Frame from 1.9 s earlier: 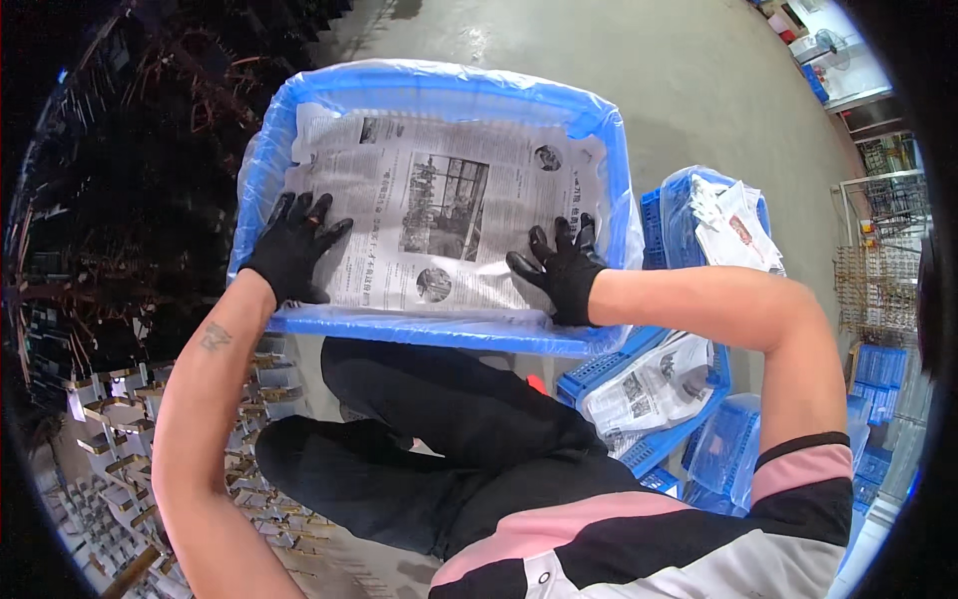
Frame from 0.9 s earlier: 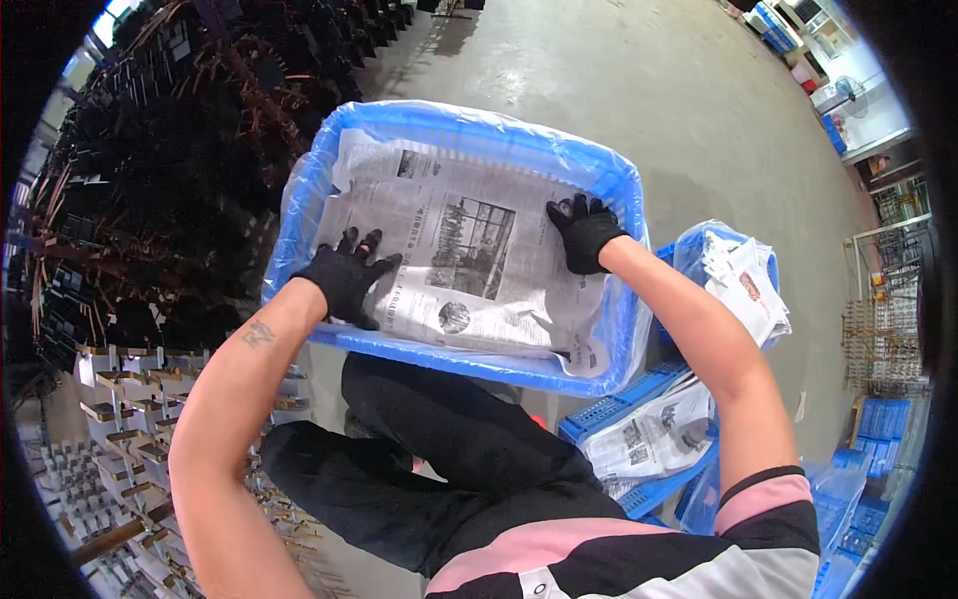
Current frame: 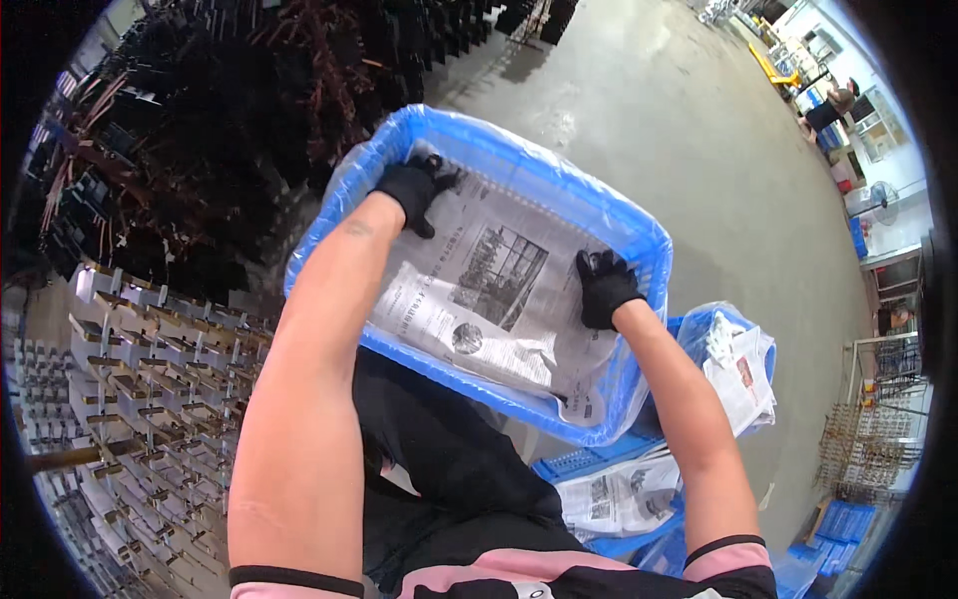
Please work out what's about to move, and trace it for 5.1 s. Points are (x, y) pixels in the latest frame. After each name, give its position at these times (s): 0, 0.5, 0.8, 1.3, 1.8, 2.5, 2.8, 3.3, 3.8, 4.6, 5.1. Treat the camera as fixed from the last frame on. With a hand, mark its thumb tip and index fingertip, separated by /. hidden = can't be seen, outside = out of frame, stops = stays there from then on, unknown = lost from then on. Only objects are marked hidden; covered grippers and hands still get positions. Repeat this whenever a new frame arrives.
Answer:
newspaper sheet: (501, 277) (506, 266) (516, 252) (469, 295) stops
finned aluminum heat sink: hidden hidden hidden hidden (266, 470) (275, 458) (285, 458) (278, 512) (261, 452) (426, 163) (433, 165)
left hand: (423, 235)/(458, 174) (394, 284)/(422, 239) (383, 325)/(374, 287) (254, 534)/(258, 535) (293, 483)/(297, 490) (287, 457)/(279, 468) (292, 463)/(287, 466) (297, 521)/(288, 521) (358, 500)/(301, 487) (266, 506)/(242, 506) (266, 502)/(255, 503)
right hand: (590, 309)/(580, 252) (588, 303)/(581, 245) (595, 283)/(591, 239) (379, 364)/(337, 333) (309, 457)/(288, 441) (324, 424)/(306, 409) (325, 424)/(306, 409) (318, 481)/(289, 457) (331, 482)/(310, 388) (447, 174)/(430, 147) (467, 183)/(443, 146)

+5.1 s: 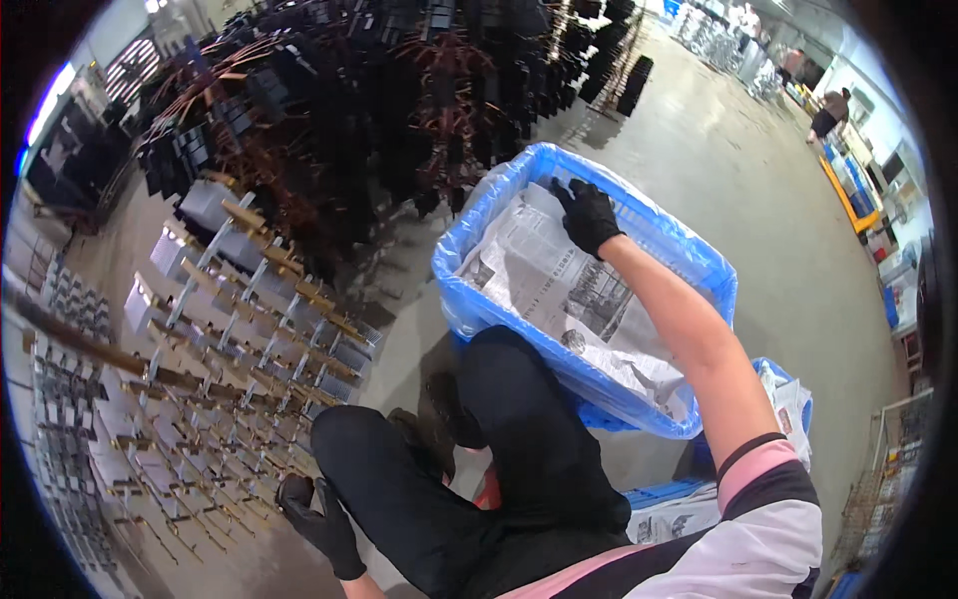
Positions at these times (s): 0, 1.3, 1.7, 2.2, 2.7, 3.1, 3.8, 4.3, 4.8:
finned aluminum heat sink: hidden (324, 437) (318, 438) (332, 437) (297, 480) (405, 371) (529, 201) (523, 209) (531, 212)
left hand: (319, 484)/(304, 482) (338, 437)/(324, 441) (332, 436)/(315, 451) (340, 447)/(345, 454) (314, 496)/(305, 495) (450, 460)/(392, 438) (317, 471)/(297, 465) (319, 480)/(304, 476) (344, 429)/(340, 441)
right hand: (570, 216)/(554, 181) (523, 294)/(509, 263) unknown

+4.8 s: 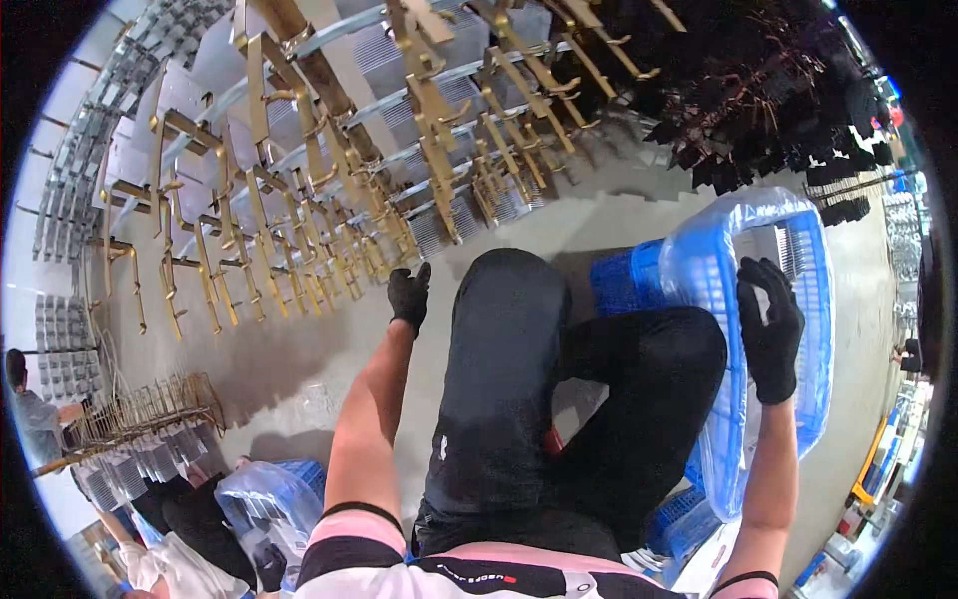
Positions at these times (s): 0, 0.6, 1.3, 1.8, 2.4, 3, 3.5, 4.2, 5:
finned aluminum heat sink: (430, 232) (426, 225) (409, 251) (395, 338) (805, 288) (748, 243) (748, 240) (761, 255) (761, 255)
left hand: (428, 261)/(412, 268) (435, 241)/(419, 238) (431, 281)/(413, 267) (417, 363)/(370, 336) (661, 396)/(662, 332) (529, 339)/(525, 301) (521, 325)/(521, 295) (454, 262)/(459, 261) (477, 240)/(467, 248)
right hand: (745, 289)/(749, 258) (726, 286)/(732, 251) (718, 285)/(733, 248) (630, 401)/(657, 323) (781, 352)/(844, 292) (752, 267)/(765, 237) (746, 272)/(762, 234) (690, 274)/(719, 220) (722, 280)/(732, 235)

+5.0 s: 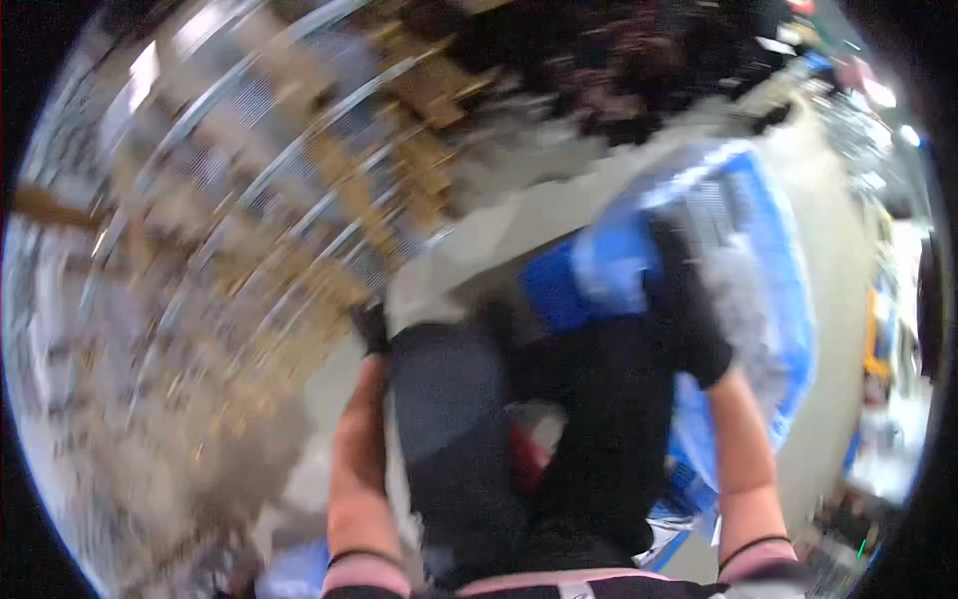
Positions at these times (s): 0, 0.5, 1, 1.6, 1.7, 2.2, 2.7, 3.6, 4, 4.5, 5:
finned aluminum heat sink: hidden hidden hidden hidden hidden (668, 429) (818, 273) (690, 234) (689, 225) (674, 224) (674, 224)
left hand: (401, 290)/(396, 300) (572, 243)/(563, 249) (482, 315)/(480, 319) (337, 399)/(346, 401) (320, 435)/(323, 426) (605, 467)/(596, 445) (534, 395)/(521, 376) (534, 388)/(516, 381) (538, 390)/(521, 380) (495, 397)/(475, 383) (387, 333)/(390, 332)
right hand: (650, 277)/(649, 223) (623, 283)/(631, 218) (617, 282)/(625, 218) (617, 283)/(652, 219) (617, 289)/(648, 216) (599, 485)/(654, 341) (787, 292)/(815, 254) (663, 247)/(679, 208) (659, 247)/(672, 211) (659, 258)/(676, 208) (635, 289)/(619, 244)

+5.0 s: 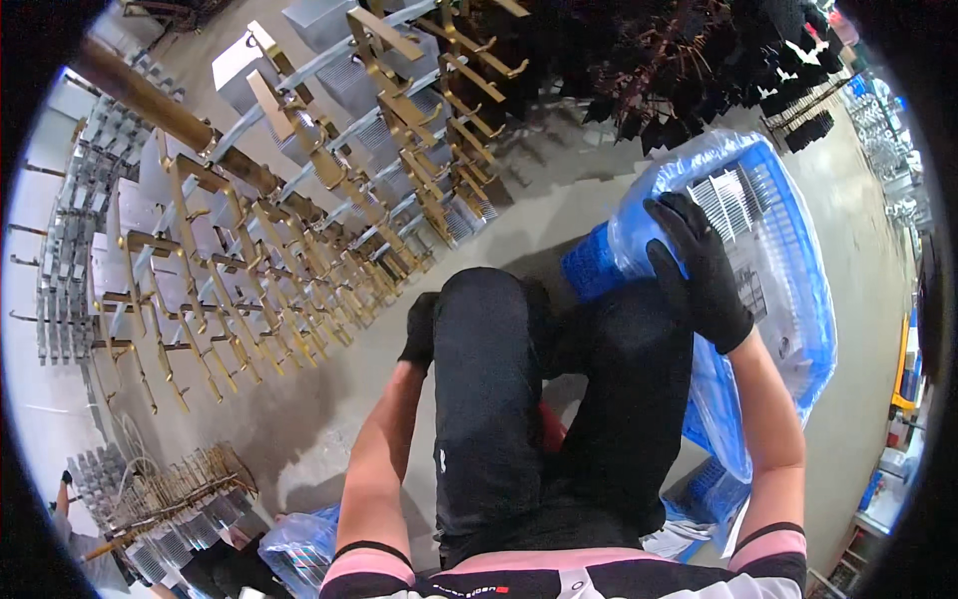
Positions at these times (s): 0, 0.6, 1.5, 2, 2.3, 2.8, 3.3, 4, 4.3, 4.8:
finned aluminum heat sink: hidden (467, 220) (466, 221) (466, 227) (467, 226) (462, 228) (468, 225) (471, 227) (474, 237) (489, 229)
left hand: (441, 297)/(444, 297) (471, 234)/(459, 238) (474, 232)/(459, 238) (472, 244)/(457, 247) (477, 242)/(464, 240) (468, 244)/(458, 237) (475, 239)/(471, 230) (476, 241)/(467, 237) (478, 253)/(466, 254) (484, 263)/(469, 247)

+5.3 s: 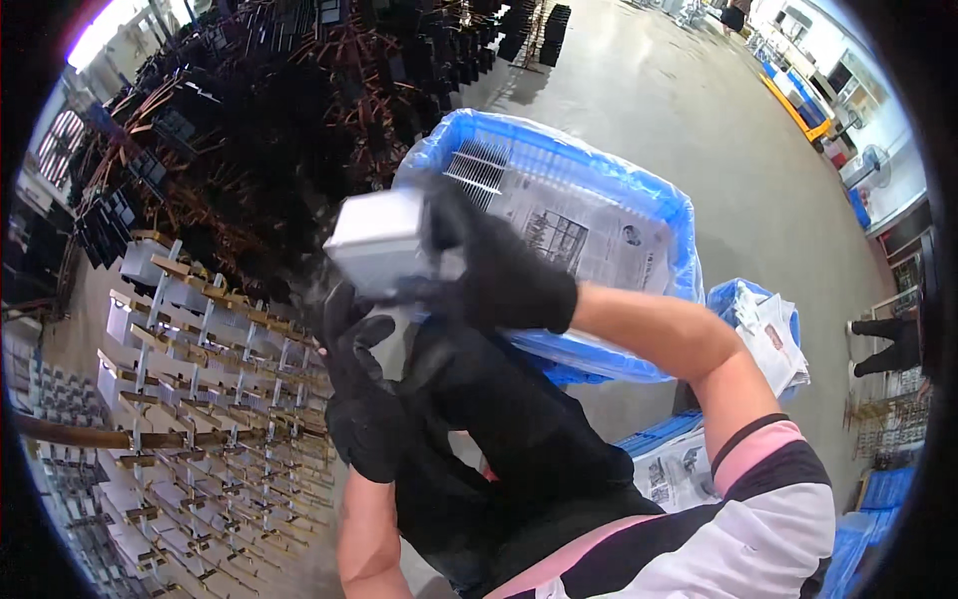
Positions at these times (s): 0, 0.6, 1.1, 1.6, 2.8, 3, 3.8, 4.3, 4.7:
finned aluminum heat sink: (382, 243) (415, 249) stops
finned aluminum heat sink: hidden hidden hidden hidden (341, 346) (339, 350) (330, 369) (340, 368) (354, 365)
left hand: (421, 340)/(373, 315) (372, 364)/(342, 355) (376, 365)/(348, 352) (297, 390)/(292, 389) (352, 346)/(343, 351) (348, 352)/(340, 359) (353, 363)/(348, 378) (357, 363)/(357, 386) (362, 370)/(348, 383)
right hand: (403, 297)/(409, 182) (423, 276)/(403, 226) (429, 268)/(414, 250) (442, 259)/(419, 233) (449, 301)/(402, 276) (445, 301)/(403, 277) unknown

